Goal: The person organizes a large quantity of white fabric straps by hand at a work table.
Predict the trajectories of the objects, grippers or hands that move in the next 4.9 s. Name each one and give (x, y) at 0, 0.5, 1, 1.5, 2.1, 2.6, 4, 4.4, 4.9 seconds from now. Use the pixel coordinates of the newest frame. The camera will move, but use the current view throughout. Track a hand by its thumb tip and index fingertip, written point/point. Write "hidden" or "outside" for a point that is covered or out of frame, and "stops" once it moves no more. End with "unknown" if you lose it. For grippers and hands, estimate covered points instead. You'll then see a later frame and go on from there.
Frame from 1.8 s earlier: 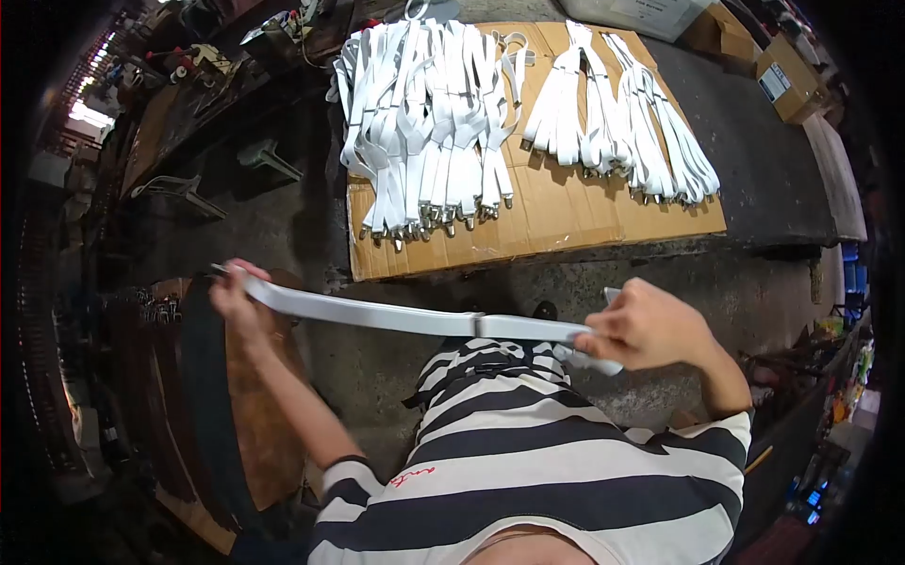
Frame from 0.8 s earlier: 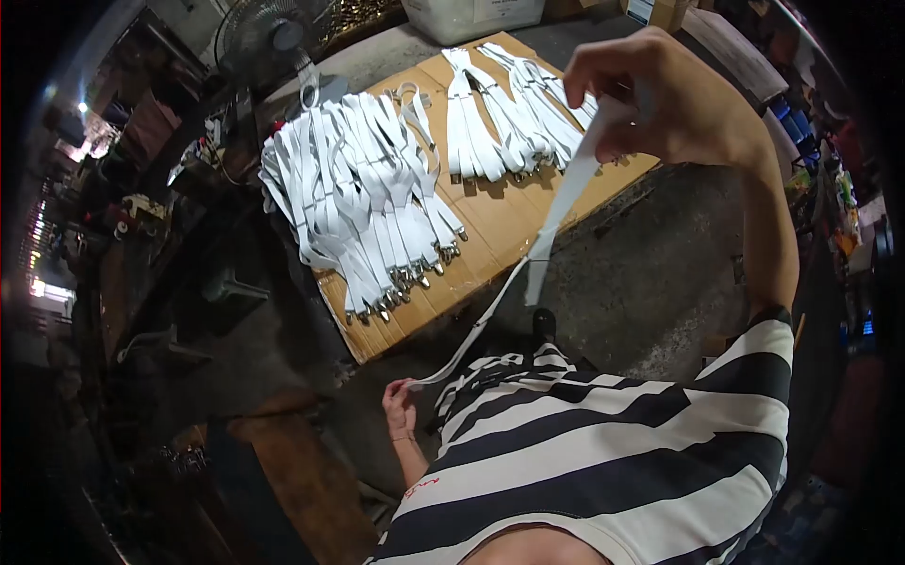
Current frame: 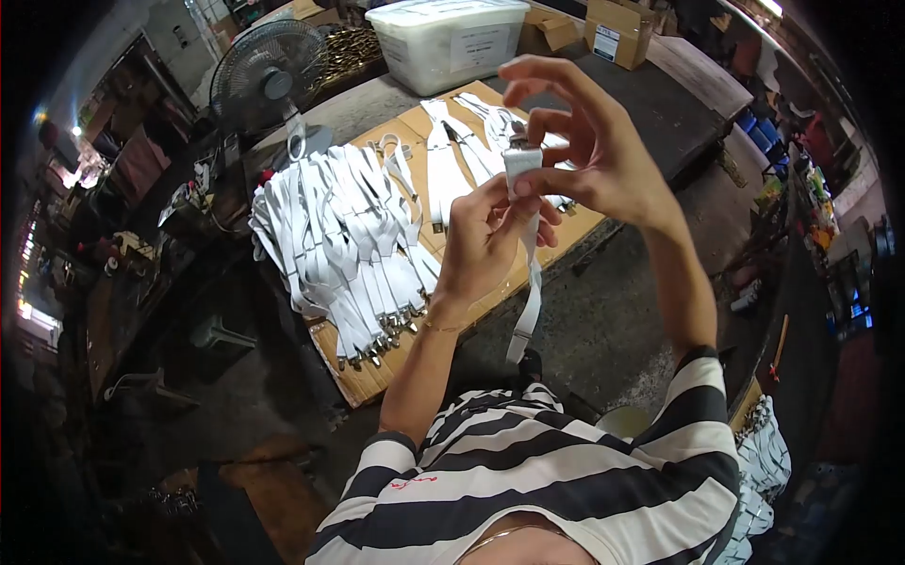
white Y-shaped suspenders: (529, 226) (530, 241) (526, 204) (508, 178) (498, 138) (478, 80) (441, 135) (443, 131) (463, 132)
left hand: (537, 194)/(551, 180) (542, 277)/(551, 255) (537, 300)/(547, 281) (516, 284)/(531, 290) (504, 289)/(525, 295) (504, 201)/(526, 207) (471, 195)/(474, 200) (463, 191)/(463, 203) (442, 147)/(434, 149)
right hand: (522, 183)/(497, 88) (546, 111)/(560, 90) (505, 32)/(519, 11) outside outside outside (432, 102)/(434, 100) (434, 92)/(438, 93) (458, 117)/(465, 118)

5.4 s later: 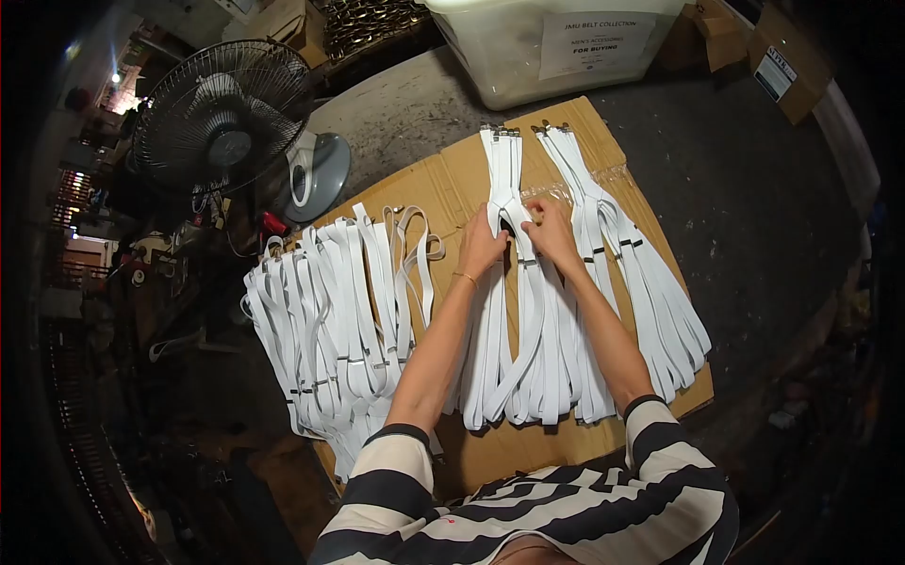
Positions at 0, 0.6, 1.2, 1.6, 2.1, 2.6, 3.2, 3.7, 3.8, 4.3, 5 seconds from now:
white Y-shaped suspenders: (525, 254) (528, 285) (524, 255) (517, 269) hidden hidden hidden hidden hidden hidden hidden
white Y-shaped suspenders: hidden hidden hidden hidden (329, 418) (285, 464) (331, 498) (375, 524) (380, 528) (402, 554) (411, 538)
left hand: (507, 235)/(486, 203) (497, 236)/(481, 203) (497, 225)/(473, 202) (390, 376)/(382, 364) (342, 423)/(330, 427) (288, 468)/(293, 466) (358, 540)/(363, 529) (384, 538)/(394, 532) (384, 540)/(396, 538) (384, 551)/(393, 547) (406, 549)/(410, 541)
right hand: (525, 225)/(531, 210) (508, 236)/(509, 205) (521, 196)/(527, 183) (539, 280)/(539, 265) (409, 500)/(405, 491) (356, 497)/(356, 485) (343, 504)/(341, 480) (388, 536)/(381, 519) (412, 544)/(402, 532) outside (489, 546)/(484, 534)

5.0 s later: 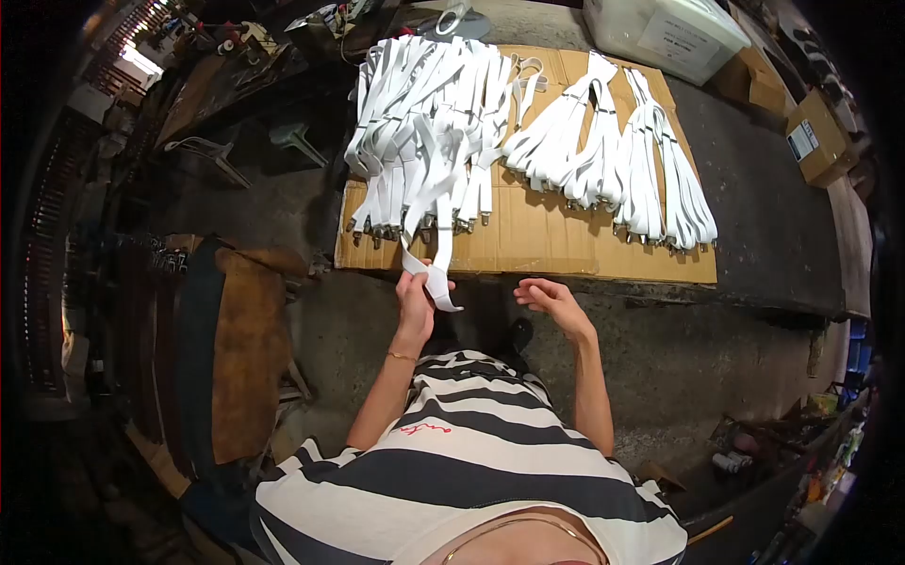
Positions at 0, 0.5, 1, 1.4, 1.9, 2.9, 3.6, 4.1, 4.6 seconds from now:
white Y-shaped suspenders: (441, 254) (411, 266) (370, 281) (381, 296) (377, 315) (569, 343) (624, 346) (598, 352) (597, 365)
left hand: (425, 271)/(434, 264) (380, 298)/(385, 305) (356, 314)/(361, 309) (334, 299)/(342, 310) (327, 306)/(317, 276) (516, 359)/(505, 347) (603, 349)/(588, 344) (574, 360)/(559, 353) (568, 368)/(554, 363)
right hand: (532, 287)/(521, 285) (409, 264)/(405, 263) (400, 275)/(393, 276) (421, 252)/(409, 252) (502, 255)/(490, 250) (701, 313)/(691, 303) (737, 344)/(736, 337) (711, 350)/(708, 341) (716, 350)/(710, 343)

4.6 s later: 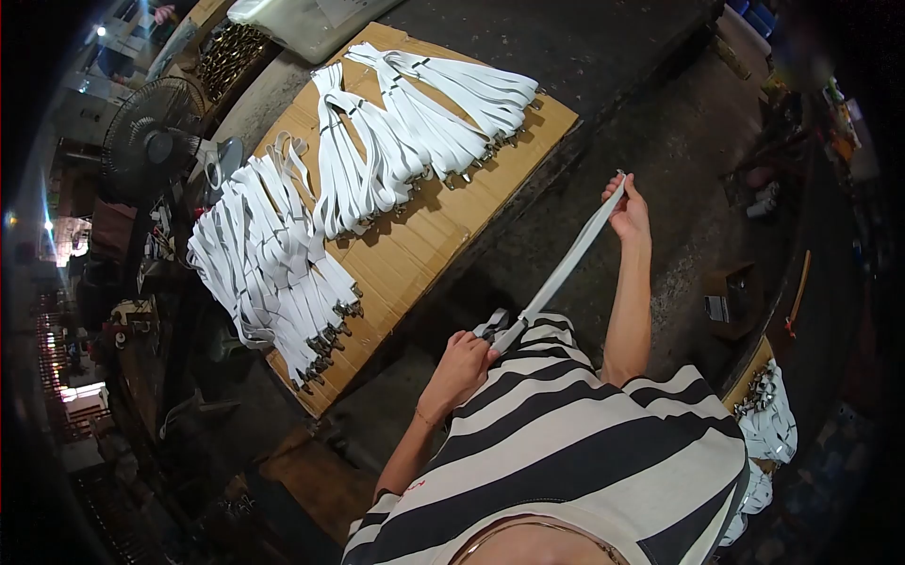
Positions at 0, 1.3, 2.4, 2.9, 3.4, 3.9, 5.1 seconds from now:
white Y-shaped suspenders: (529, 315) (584, 286) (598, 287) (687, 383) (662, 346) (583, 311) (514, 329)
left hand: (499, 349)/(487, 355) (548, 339)/(537, 342) (514, 394)/(492, 406) (478, 544)/(436, 547) (488, 486)/(448, 490) (514, 397)/(487, 406) (529, 298)/(522, 312)
right hand: (631, 174)/(618, 176) (686, 116)/(680, 118) (692, 125)/(691, 123) (776, 132)/(779, 132) (770, 139)/(774, 137) (667, 183)/(671, 182) (557, 279)/(554, 301)

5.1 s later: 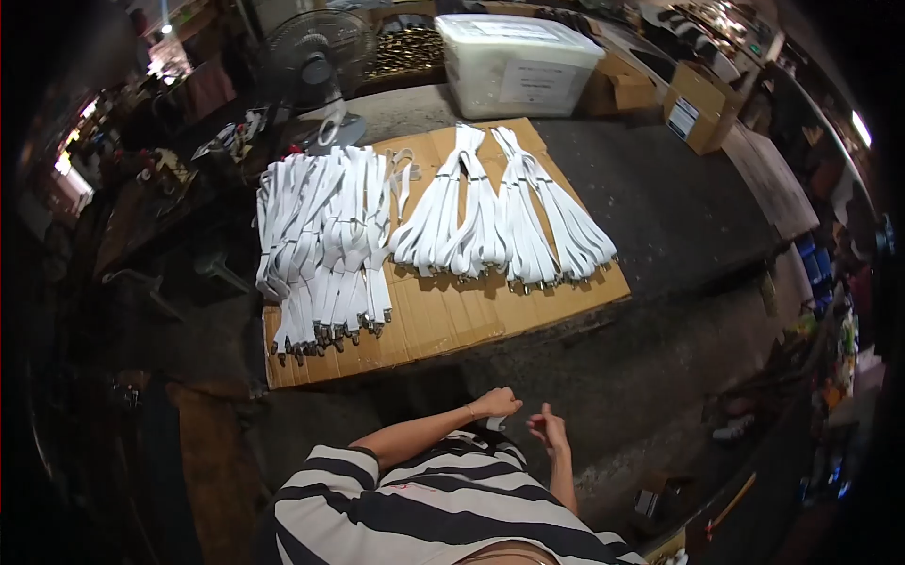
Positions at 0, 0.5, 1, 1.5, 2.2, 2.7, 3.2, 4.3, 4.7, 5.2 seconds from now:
white Y-shaped suspenders: (495, 422) (447, 439) (445, 459) (480, 467) (495, 474) (486, 443) (470, 446) (432, 510) (480, 502) (444, 490)
left hand: (522, 405)/(508, 413) (480, 431)/(466, 435) (458, 447)/(445, 458) (499, 435)/(504, 442) (533, 403)/(539, 411) (532, 272)/(539, 282) (515, 220)/(522, 230) (444, 123)/(446, 117) (499, 195)/(505, 212) (459, 310)/(466, 319)
right hand: (547, 404)/(534, 420) (463, 434)/(458, 428) (458, 448)/(450, 444) (481, 486)/(467, 480) (476, 516)/(468, 514) (480, 502)/(457, 503) (460, 512)/(446, 517) outside outside (450, 560)/(438, 563)

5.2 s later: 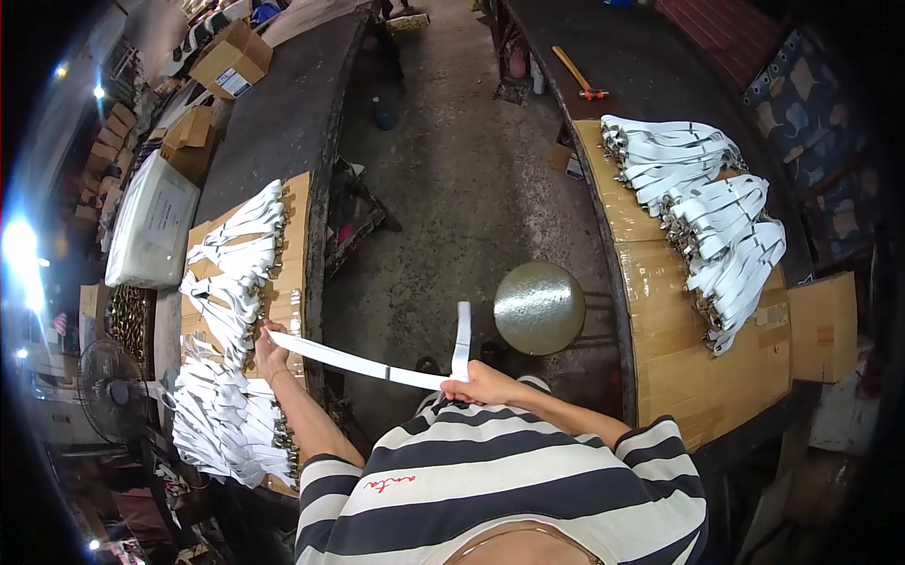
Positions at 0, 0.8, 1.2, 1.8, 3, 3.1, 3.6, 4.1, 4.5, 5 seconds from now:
white Y-shaped suspenders: (389, 373) (333, 405) (332, 400) (338, 359) (449, 265) (437, 259) (410, 294) (357, 271) (274, 206) (191, 205)
left hand: (258, 324)/(262, 320) (122, 325)/(123, 327) (118, 327)/(116, 327) (164, 333)/(165, 336) (448, 259)/(449, 234) (458, 240)/(465, 231) (412, 256)/(425, 247) (394, 279)/(398, 263) (321, 246)/(323, 221) (254, 253)/(266, 228)
right hand: (444, 386)/(453, 398) (467, 444)/(475, 445) (500, 450)/(497, 445) (484, 382)/(500, 395) (442, 245)/(425, 228) (398, 186)/(378, 163) (421, 290)/(380, 244) (303, 222)/(300, 221) (201, 157)/(195, 160) (135, 156)/(142, 158)

